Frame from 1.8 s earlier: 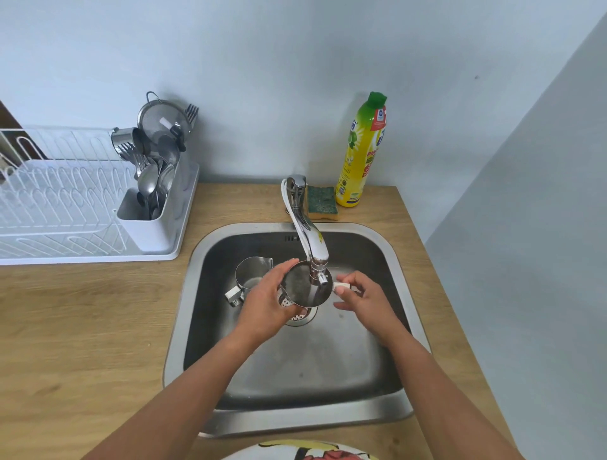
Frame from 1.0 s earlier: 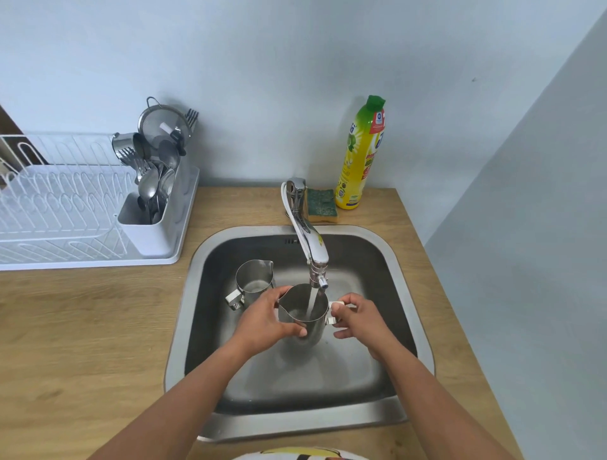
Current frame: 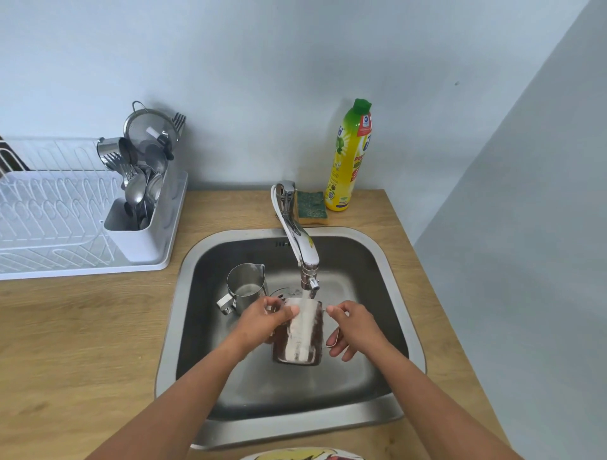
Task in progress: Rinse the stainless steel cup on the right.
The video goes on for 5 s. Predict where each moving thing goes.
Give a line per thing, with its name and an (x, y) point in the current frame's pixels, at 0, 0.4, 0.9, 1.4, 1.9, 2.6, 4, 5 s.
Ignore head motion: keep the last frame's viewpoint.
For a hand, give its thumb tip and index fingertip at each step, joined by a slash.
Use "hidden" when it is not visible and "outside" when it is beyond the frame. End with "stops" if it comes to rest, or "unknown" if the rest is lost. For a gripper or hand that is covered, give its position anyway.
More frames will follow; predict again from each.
larger stainless steel cup: (298, 332) (295, 337) (304, 333) (337, 321) (329, 306) (306, 309) (308, 308) (301, 324)
left hand: (299, 310)/(285, 306) (294, 301)/(291, 323) (299, 316)/(295, 320) (335, 332)/(327, 308) (331, 326)/(310, 289) (312, 324)/(291, 287) (309, 327)/(292, 294) (302, 309)/(288, 300)
right hand: (329, 307)/(330, 315) (325, 310)/(326, 329) (328, 306)/(331, 321) (350, 288)/(358, 299) (355, 296)/(353, 305) (337, 301)/(331, 306) stops

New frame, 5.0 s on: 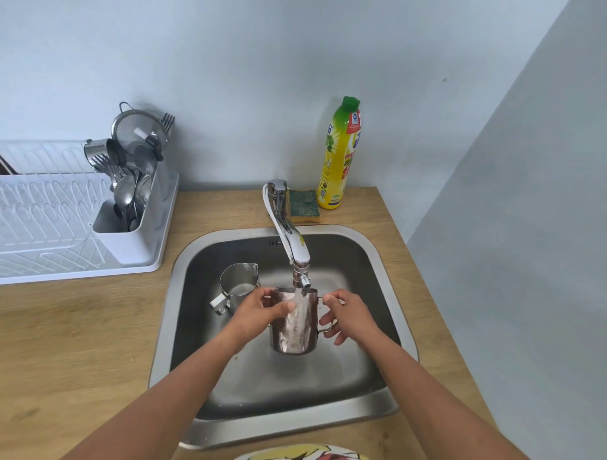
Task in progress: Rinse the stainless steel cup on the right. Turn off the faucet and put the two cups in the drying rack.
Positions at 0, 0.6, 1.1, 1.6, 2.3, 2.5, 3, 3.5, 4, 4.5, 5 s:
larger stainless steel cup: (294, 322) (287, 329) (293, 328) (294, 327) (320, 321) (330, 315) (328, 303) (323, 313) (335, 334) (345, 359) (250, 383)
smaller stainless steel cup: (239, 285) (239, 285) (239, 285) (239, 285) (237, 293) (239, 301) (242, 301) (234, 312) (224, 350) (211, 381) outside
left hand: (295, 307)/(282, 298) (278, 295)/(280, 318) (273, 205)/(279, 175) (265, 223)/(284, 188) (232, 312)/(229, 320) (240, 302)/(242, 311) (256, 326)/(257, 323) (237, 339)/(241, 337) (230, 310)/(228, 326) (215, 328)/(216, 349) (86, 345)/(87, 377)
right hand: (326, 297)/(323, 303) (319, 303)/(318, 320) (322, 309)/(324, 319) (323, 307)/(324, 319) (340, 293)/(335, 305) (340, 289)/(329, 301) (317, 327)/(318, 329) (321, 355)/(316, 350) (351, 330)/(343, 338) (381, 368)/(369, 377) (309, 369)/(286, 400)

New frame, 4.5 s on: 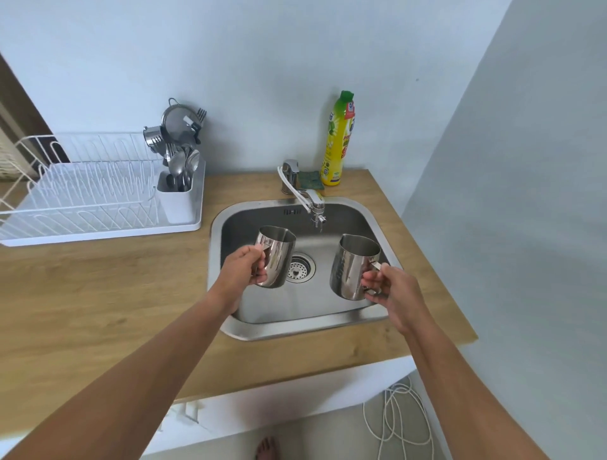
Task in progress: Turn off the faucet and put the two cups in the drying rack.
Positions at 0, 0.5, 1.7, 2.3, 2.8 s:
larger stainless steel cup: (355, 267) (301, 247) (97, 154) (100, 171) (95, 175)
smaller stainless steel cup: (273, 256) (207, 233) outside (25, 166) (14, 172)
left hand: (260, 248)/(263, 260) (199, 227)/(205, 240) (14, 176)/(32, 181) (28, 192)/(39, 201) (23, 195)/(49, 202)
right hand: (381, 270)/(373, 276) (337, 237)/(327, 249) (101, 183)/(104, 189) (103, 197)/(105, 200) (97, 201)/(93, 203)

